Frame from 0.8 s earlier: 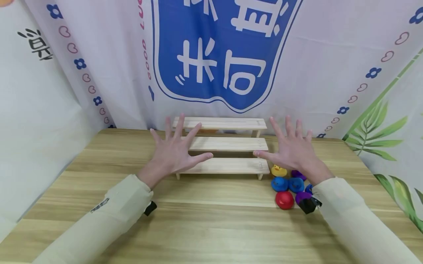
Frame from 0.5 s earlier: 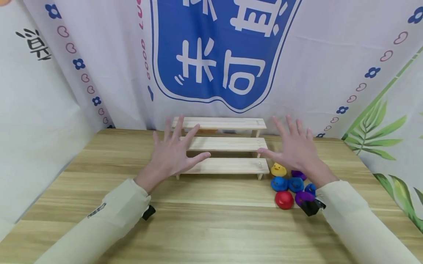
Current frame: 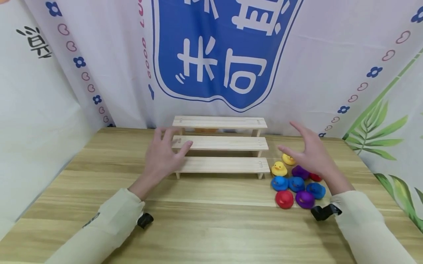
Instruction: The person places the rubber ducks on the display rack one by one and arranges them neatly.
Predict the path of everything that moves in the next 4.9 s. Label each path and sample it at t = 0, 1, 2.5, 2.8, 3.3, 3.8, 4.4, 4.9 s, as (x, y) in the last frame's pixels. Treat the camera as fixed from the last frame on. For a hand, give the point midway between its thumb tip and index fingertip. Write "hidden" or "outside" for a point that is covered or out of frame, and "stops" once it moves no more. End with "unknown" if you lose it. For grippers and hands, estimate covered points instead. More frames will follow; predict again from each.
yellow rubber duck: (289, 159) (288, 157) (291, 149) (290, 146) (285, 146) (276, 143) (262, 133) (250, 124)
right hand: (278, 133) (282, 153) (284, 148) (282, 144) (277, 144) (268, 142) (253, 133) (241, 124)

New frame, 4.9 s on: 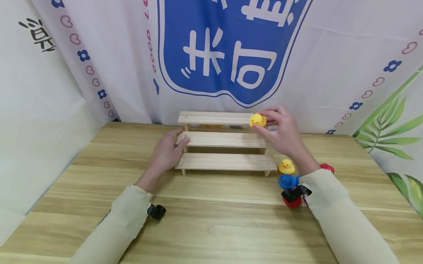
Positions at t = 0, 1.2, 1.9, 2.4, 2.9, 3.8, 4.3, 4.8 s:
yellow rubber duck: (258, 121) (220, 117) (204, 117) stops
right hand: (249, 121) (213, 115) (197, 114) (195, 113) (201, 110) (234, 119) (256, 127) (280, 136)

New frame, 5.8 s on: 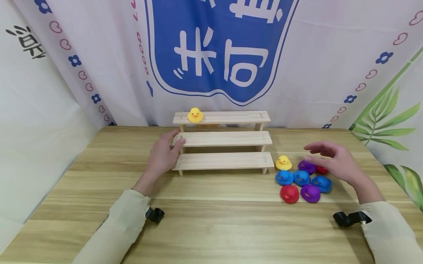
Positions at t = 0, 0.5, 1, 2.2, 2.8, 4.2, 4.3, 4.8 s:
red rubber duck: (322, 169) (322, 169) (323, 166) (312, 148) (295, 143) (251, 119) (249, 118) (234, 114)
right hand: (299, 152) (310, 159) (313, 164) (306, 147) (288, 142) (245, 119) (243, 118) (228, 115)

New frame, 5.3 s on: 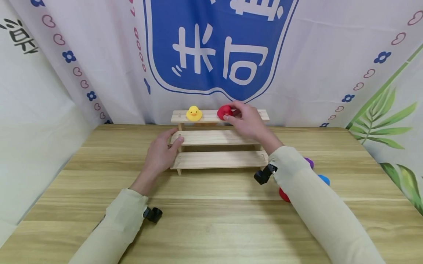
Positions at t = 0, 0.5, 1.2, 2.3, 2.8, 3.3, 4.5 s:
yellow rubber duck: (281, 163) (281, 163) (281, 163) (281, 163) (280, 161) (280, 161) (282, 139)
right hand: (218, 112) (225, 110) (256, 124) (272, 150) (272, 160) (272, 160) (275, 135)

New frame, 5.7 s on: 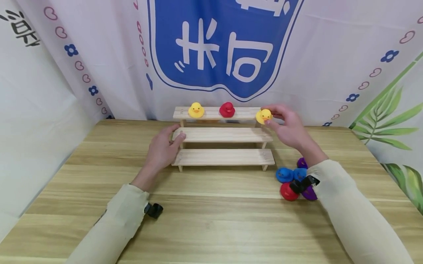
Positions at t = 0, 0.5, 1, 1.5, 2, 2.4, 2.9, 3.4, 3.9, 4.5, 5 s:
yellow rubber duck: (264, 117) (259, 113) (257, 111) stops
purple rubber duck: (302, 164) (302, 164) (302, 164) (302, 164) (302, 164) (302, 164) (302, 164) (302, 164) (306, 163) (307, 159) (305, 153)
right hand: (257, 116) (255, 112) (253, 110) (256, 105) (269, 116) (284, 127) (293, 143) (296, 155) (296, 159) (297, 156) (295, 151)

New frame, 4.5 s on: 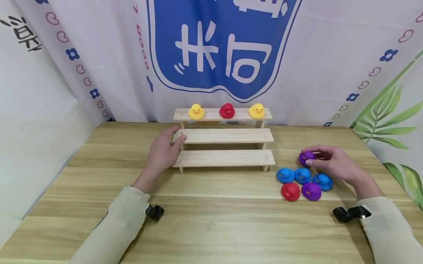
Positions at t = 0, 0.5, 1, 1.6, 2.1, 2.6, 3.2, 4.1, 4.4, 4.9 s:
purple rubber duck: (307, 158) (304, 153) (299, 151) (286, 145) (270, 142) (254, 139) (232, 138) (212, 137) (208, 136) (199, 135)
right hand: (298, 156) (295, 151) (289, 149) (277, 144) (261, 142) (245, 139) (223, 138) (204, 136) (201, 135) (196, 133)

